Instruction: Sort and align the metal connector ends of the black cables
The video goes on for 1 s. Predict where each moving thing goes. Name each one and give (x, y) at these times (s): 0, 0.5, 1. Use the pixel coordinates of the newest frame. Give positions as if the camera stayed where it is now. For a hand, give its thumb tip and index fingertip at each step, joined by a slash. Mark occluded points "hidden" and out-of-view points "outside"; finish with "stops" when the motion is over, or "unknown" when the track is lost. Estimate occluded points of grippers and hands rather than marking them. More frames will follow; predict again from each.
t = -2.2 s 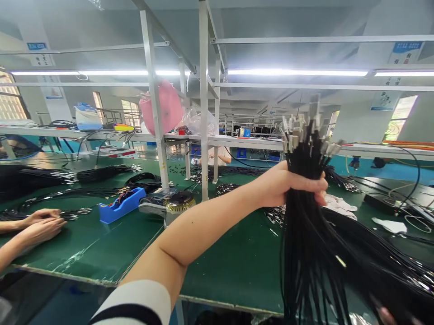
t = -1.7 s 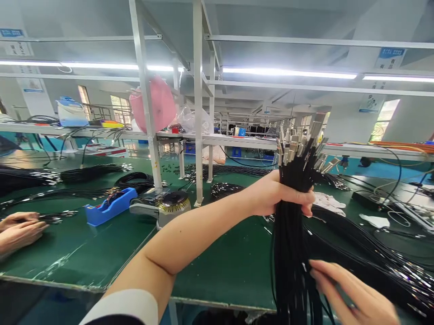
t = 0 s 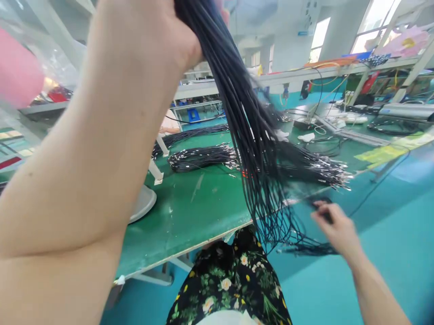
bundle of black cables with metal connectors: (261, 162) (236, 158) (224, 176)
right hand: (321, 214)/(318, 216) (263, 200)/(265, 182) (319, 176)/(320, 180)

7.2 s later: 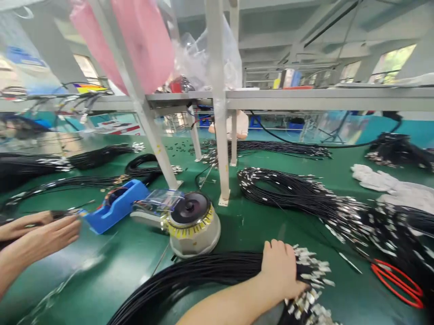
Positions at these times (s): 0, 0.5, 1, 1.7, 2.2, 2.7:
bundle of black cables with metal connectors: (186, 273) (161, 286) (176, 280) (176, 280) (176, 280) outside
grey carousel tape dispenser: (190, 224) (190, 224) (188, 226) (197, 208) stops
left hand: (306, 283)/(286, 249) (244, 291)/(247, 281) (185, 255)/(169, 234) (196, 238)/(182, 224) (196, 236)/(182, 224) outside/(132, 286)

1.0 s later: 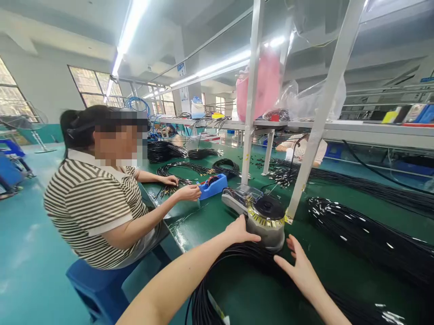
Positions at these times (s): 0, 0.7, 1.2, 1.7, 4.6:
bundle of black cables with metal connectors: (227, 262) (227, 262) (227, 262) (207, 268) (226, 230)
grey carousel tape dispenser: (262, 221) (267, 212) stops
left hand: (259, 240)/(245, 220) (265, 234)/(254, 219) (267, 232)/(256, 218) (216, 274)/(223, 239) (365, 317)/outside
right hand: (278, 254)/(286, 235) (273, 233)/(288, 214) (288, 242)/(290, 223) unknown

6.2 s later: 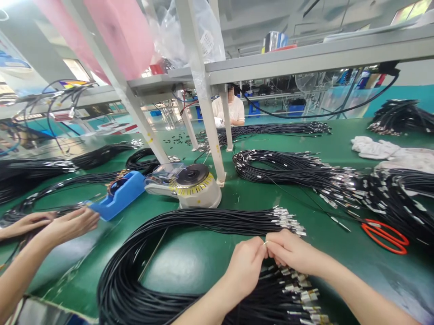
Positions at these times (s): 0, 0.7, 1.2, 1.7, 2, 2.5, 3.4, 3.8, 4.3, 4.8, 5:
single black cable with metal connector: (263, 245) (246, 235) (241, 243) stops
single black cable with metal connector: hidden hidden (298, 262) (293, 261) (294, 263) (298, 266) (245, 236) (239, 232) stops
left hand: (266, 242)/(267, 259) (250, 205)/(248, 191) (286, 256)/(285, 271) (285, 260)/(284, 275) (287, 262)/(285, 279) (288, 264)/(286, 281) (250, 212)/(243, 204) (275, 269)/(274, 283) (274, 265)/(276, 283) (275, 263)/(277, 281) (277, 263)/(277, 279)
right hand: (268, 243)/(274, 259) (294, 257)/(291, 267) (296, 249)/(303, 265) (291, 256)/(305, 275) (291, 260)/(305, 279) (291, 260)/(305, 283) (281, 257)/(279, 267) (282, 253)/(287, 265) (284, 257)/(290, 271) (283, 258)/(291, 274) (284, 258)/(292, 276)

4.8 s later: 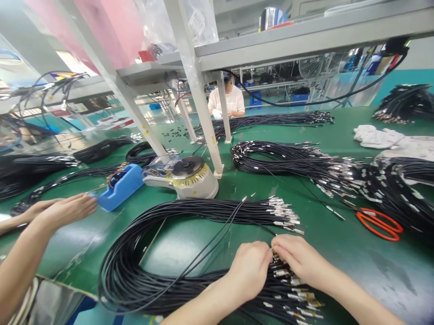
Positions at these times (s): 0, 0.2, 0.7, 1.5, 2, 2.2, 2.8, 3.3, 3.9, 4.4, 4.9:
single black cable with metal connector: (271, 250) (272, 249) (266, 240) (222, 215) stops
single black cable with metal connector: hidden hidden hidden (273, 249) (275, 249) (275, 247) (271, 242) (189, 222) (219, 217) stops
single black cable with metal connector: hidden hidden hidden hidden hidden hidden hidden hidden (274, 240) (273, 246) (239, 214)
left hand: (267, 249)/(269, 264) (268, 249)/(269, 263) (265, 240)/(266, 256) (274, 253)/(273, 260) (275, 247)/(273, 259) (273, 246)/(271, 260) (270, 242)/(270, 257) (183, 198)/(186, 203) (274, 250)/(267, 243) (275, 247)/(276, 257) (248, 215)/(247, 224)
right hand: (275, 244)/(282, 258) (275, 244)/(283, 260) (278, 238)/(279, 250) (279, 240)/(282, 251) (277, 242)/(289, 258) (277, 241)/(289, 257) (280, 236)/(285, 253) (303, 270)/(299, 271) (278, 237)/(278, 245) (278, 240)/(287, 256) (281, 243)/(277, 249)

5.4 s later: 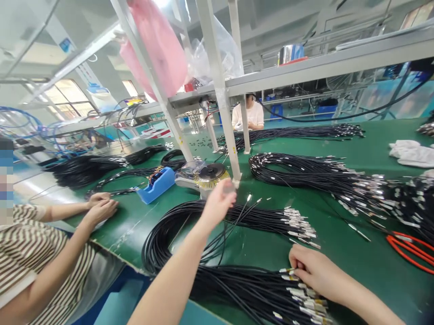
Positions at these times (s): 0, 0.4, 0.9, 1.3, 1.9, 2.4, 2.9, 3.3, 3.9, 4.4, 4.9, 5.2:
single black cable with metal connector: (225, 212) (245, 222) (245, 222) (245, 222) hidden hidden hidden hidden hidden hidden hidden hidden
single black cable with metal connector: hidden (281, 263) (284, 264) (284, 264) (248, 221) (225, 209) (255, 213) (255, 216) (223, 204) (231, 220) stops
left hand: (233, 192)/(230, 183) (279, 266)/(279, 275) (279, 255)/(278, 267) (280, 255)/(279, 267) (248, 221)/(253, 231) (226, 195)/(230, 201) (259, 211)/(262, 220) (259, 213)/(262, 222) (225, 191)/(225, 185) (282, 256)/(281, 269) (286, 258)/(281, 271) (286, 258)/(281, 269)
right hand: (302, 269)/(300, 273) (291, 256)/(294, 262) (287, 252)/(294, 267) (283, 251)/(293, 269) (287, 266)/(289, 272) (290, 266)/(295, 275) (292, 267)/(295, 277) (291, 267)/(296, 277) (295, 265)/(298, 274) (293, 251)/(293, 262) (291, 254)/(303, 269) (291, 255)/(302, 269)

